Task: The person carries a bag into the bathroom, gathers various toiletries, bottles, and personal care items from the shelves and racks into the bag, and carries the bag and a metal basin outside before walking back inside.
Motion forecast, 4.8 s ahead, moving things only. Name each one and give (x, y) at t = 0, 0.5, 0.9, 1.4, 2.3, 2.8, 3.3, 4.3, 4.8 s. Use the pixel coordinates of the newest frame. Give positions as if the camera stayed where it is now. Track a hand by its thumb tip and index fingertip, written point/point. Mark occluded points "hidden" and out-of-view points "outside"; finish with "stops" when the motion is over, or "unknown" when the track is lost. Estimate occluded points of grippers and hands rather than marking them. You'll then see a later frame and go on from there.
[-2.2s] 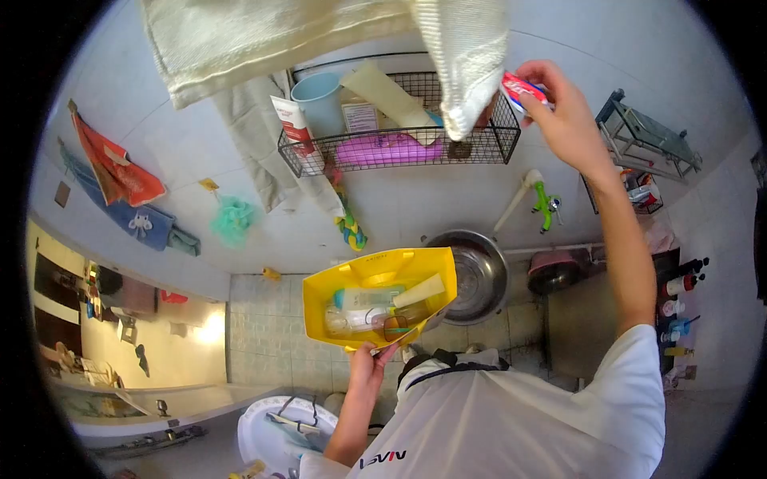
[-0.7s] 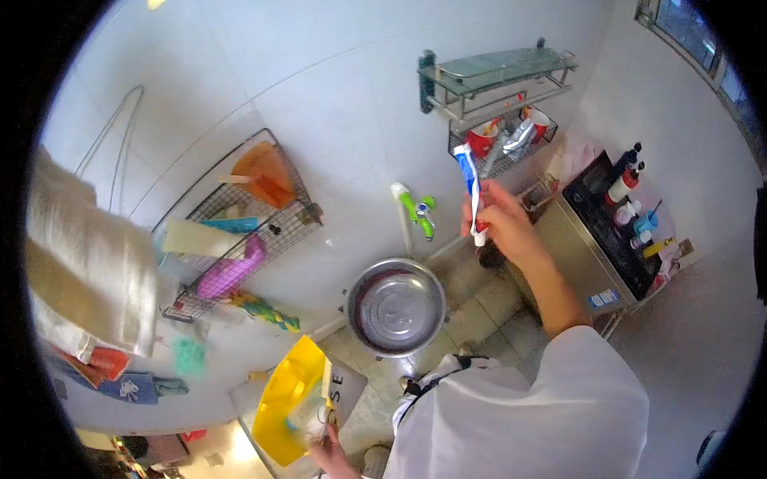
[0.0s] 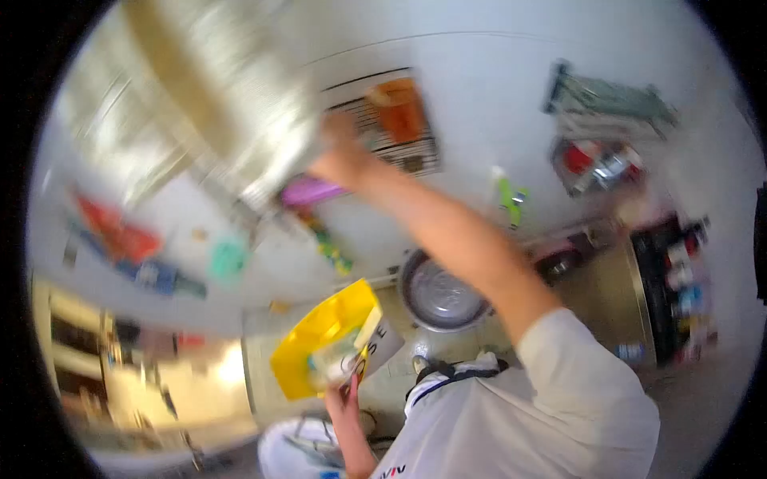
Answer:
yellow-lined paper bag: (333, 341) (339, 341) (363, 360) (352, 357) (318, 334) (324, 333) (324, 338) (330, 336) (335, 334)
red, white and blue toothpaste tube: (531, 251) (494, 293) (609, 164) stops
cream-colored tube: (400, 199) (480, 283) (595, 155) hidden hidden hidden hidden hidden hidden
clear bottle of yellow liquid: (310, 141) (310, 141) (310, 141) (310, 141) (285, 134) (307, 160) (354, 168) (443, 184) (515, 183)
left hand: (332, 377)/(335, 369) (334, 379)/(339, 371) (357, 391)/(364, 382) (359, 390)/(358, 381) (330, 373)/(324, 360) (335, 372)/(329, 359) (337, 376)/(331, 365) (337, 374)/(335, 365) (340, 372)/(337, 363)
right hand: (302, 147)/(302, 138) (502, 263)/(503, 255) (609, 164)/(607, 151) (584, 202)/(584, 184) (282, 124)/(287, 101) (300, 126)/(300, 124) (345, 124)/(333, 131) (474, 146)/(432, 111) (516, 135)/(457, 126)

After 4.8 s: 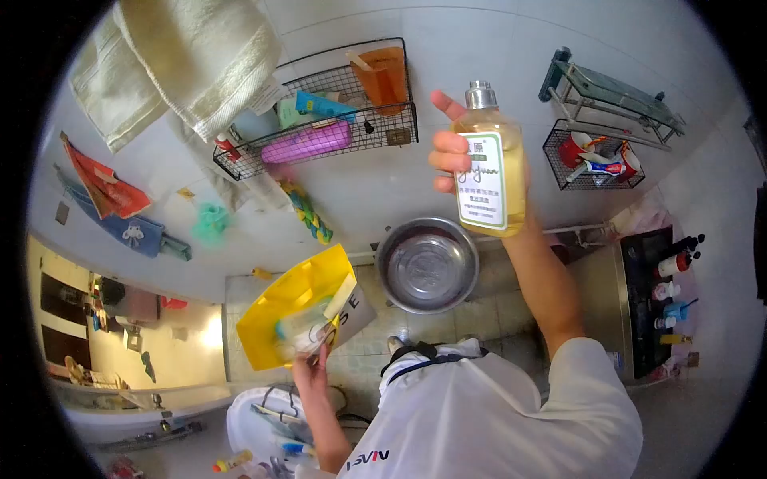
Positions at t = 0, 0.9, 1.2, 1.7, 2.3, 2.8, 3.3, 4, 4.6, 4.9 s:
yellow-lined paper bag: (303, 309) (305, 306) (303, 305) (308, 313) (301, 307) (293, 302) (288, 299) stops
clear bottle of yellow liquid: (489, 165) (511, 169) (483, 164) (621, 62) (610, 66) (603, 61) stops
green tube with white cap: (290, 113) (290, 113) (290, 113) (290, 113) (290, 113) (290, 113) (290, 113) (310, 108) (310, 77) (290, 99)
left hand: (304, 348)/(303, 339) (304, 343)/(305, 335) (299, 343)/(303, 336) (304, 348)/(306, 340) (302, 346)/(304, 339) (298, 342)/(294, 331) (292, 336)/(287, 324) stops
right hand: (496, 112)/(428, 96) (522, 130)/(444, 107) (506, 118)/(458, 111) (632, 48)/(630, 47) (604, 56)/(612, 45) (376, 81)/(385, 58) (340, 101)/(344, 90) (332, 100)/(342, 98) (309, 64)/(314, 64) (272, 99)/(267, 109)

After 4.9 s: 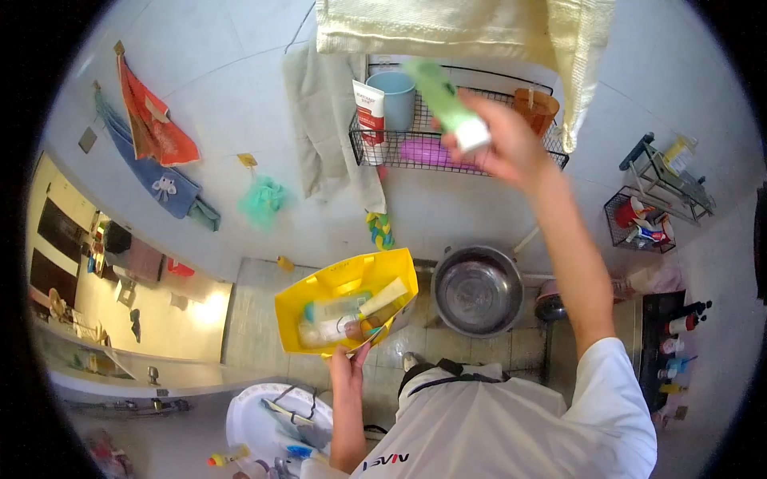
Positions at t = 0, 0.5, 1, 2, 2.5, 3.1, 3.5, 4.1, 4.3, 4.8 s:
green tube with white cap: (447, 104) (383, 237) (343, 325) stops
light blue mug: (392, 99) (392, 99) (421, 89) (420, 146) (356, 297) stops
red and white tube: (370, 121) (370, 121) (370, 121) (370, 121) (370, 121) (426, 106) (416, 109) (436, 117) (426, 142) (426, 142)
pink bottle: (437, 153) (437, 153) (437, 153) (437, 153) (437, 153) (437, 153) (437, 153) (437, 153) (437, 153) (437, 89)
right hand: (461, 102)/(436, 107) (423, 107)/(418, 90) (442, 107)/(443, 91) (438, 149)/(421, 148) (399, 120)/(407, 99) (431, 92)/(426, 82) (433, 106)/(436, 91) (445, 129)/(448, 131) (439, 100)/(439, 129) (454, 101)/(443, 74)

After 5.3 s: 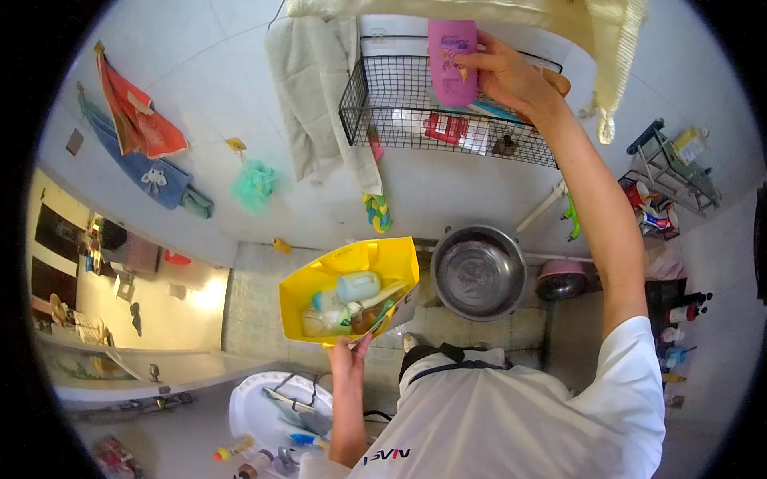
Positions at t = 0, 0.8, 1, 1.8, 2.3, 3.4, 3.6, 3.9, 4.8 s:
yellow-lined paper bag: (350, 291) (351, 291) (350, 290) (349, 288) (352, 286) (384, 314) (403, 322) (429, 324) (363, 337)
red and white tube: (443, 128) (443, 128) (443, 128) (441, 75) (438, 43) (739, 190) (746, 197) hidden hidden
pink bottle: (453, 60) (442, 103) (446, 116) (463, 123) (440, 86) (724, 184) (733, 189) (745, 318) hidden
left hand: (350, 337)/(342, 320) (349, 336)/(340, 321) (349, 335)/(339, 320) (348, 333)/(342, 319) (348, 333)/(344, 320) (372, 338)/(373, 332) (389, 341)/(390, 336) (419, 317)/(417, 315) (351, 366)/(356, 357)
right hand: (458, 55)/(444, 41) (432, 98)/(437, 91) (430, 118)/(431, 118) (447, 131)/(459, 113) (431, 101)/(444, 71) (723, 194)/(732, 180) (732, 203)/(740, 191) (749, 310)/(751, 305) (686, 312)/(687, 317)

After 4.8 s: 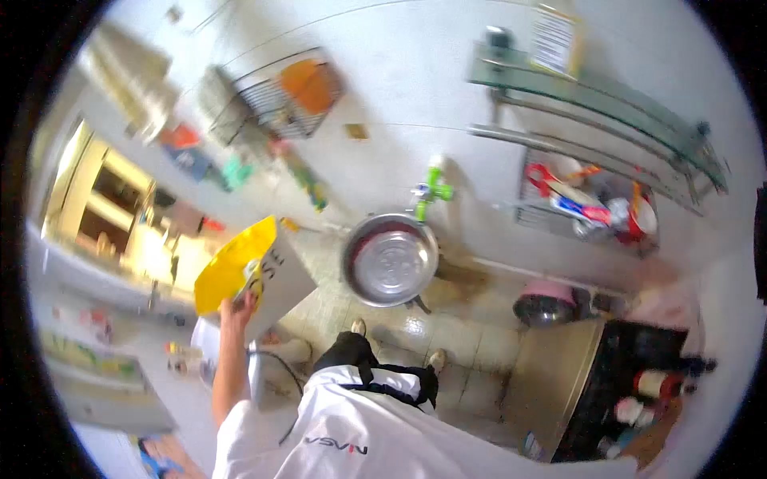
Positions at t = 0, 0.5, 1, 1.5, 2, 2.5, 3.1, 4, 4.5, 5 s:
yellow-lined paper bag: (249, 275) (254, 278) (256, 261) (261, 258) (256, 247) (239, 236) stops
small light blue tube: hidden (266, 110) (266, 110) (265, 108) (264, 107) (186, 163) hidden hidden hidden (187, 141)
small clear bottle with black cap: hidden (271, 109) (271, 109) (271, 109) (271, 109) (271, 109) hidden hidden (244, 100) (180, 117)
left hand: (232, 290)/(242, 288) (243, 298)/(250, 293) (248, 286)/(250, 279) (250, 283)/(253, 275) (242, 272)/(246, 264) (222, 264)/(231, 255) stops
right hand: (687, 364)/(689, 371) (730, 349)/(738, 352) (242, 107)/(253, 105) (262, 110)/(272, 101) (259, 119)/(273, 108) (181, 160)/(187, 148) (291, 114)/(299, 109) (233, 96)/(237, 91) (242, 97)/(249, 88) (180, 120)/(188, 116)

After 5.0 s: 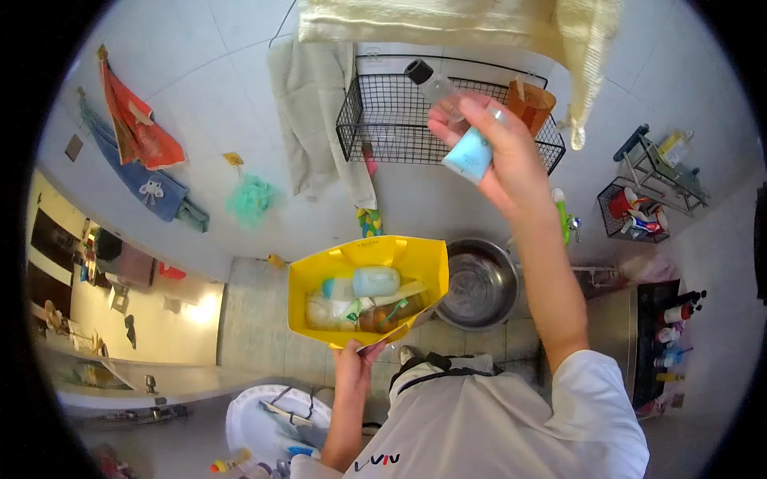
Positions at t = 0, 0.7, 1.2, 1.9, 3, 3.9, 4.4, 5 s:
yellow-lined paper bag: (367, 290) (398, 300) (423, 308) (436, 314) (444, 316) (438, 319) stops
small light blue tube: (472, 152) (513, 241) (553, 266) (529, 267) (555, 279) (535, 266) (537, 269) (535, 277)
left hand: (361, 338)/(354, 320) (400, 348)/(387, 332) (425, 360)/(415, 342) (439, 364)/(427, 347) (450, 367)/(437, 349) stops
right hand: (470, 104)/(456, 98) (530, 203)/(508, 206) (575, 240)/(545, 234) (543, 285)/(557, 256) (546, 308)/(578, 294) (555, 282)/(531, 265) (557, 286)/(533, 266) (554, 278)/(531, 274)

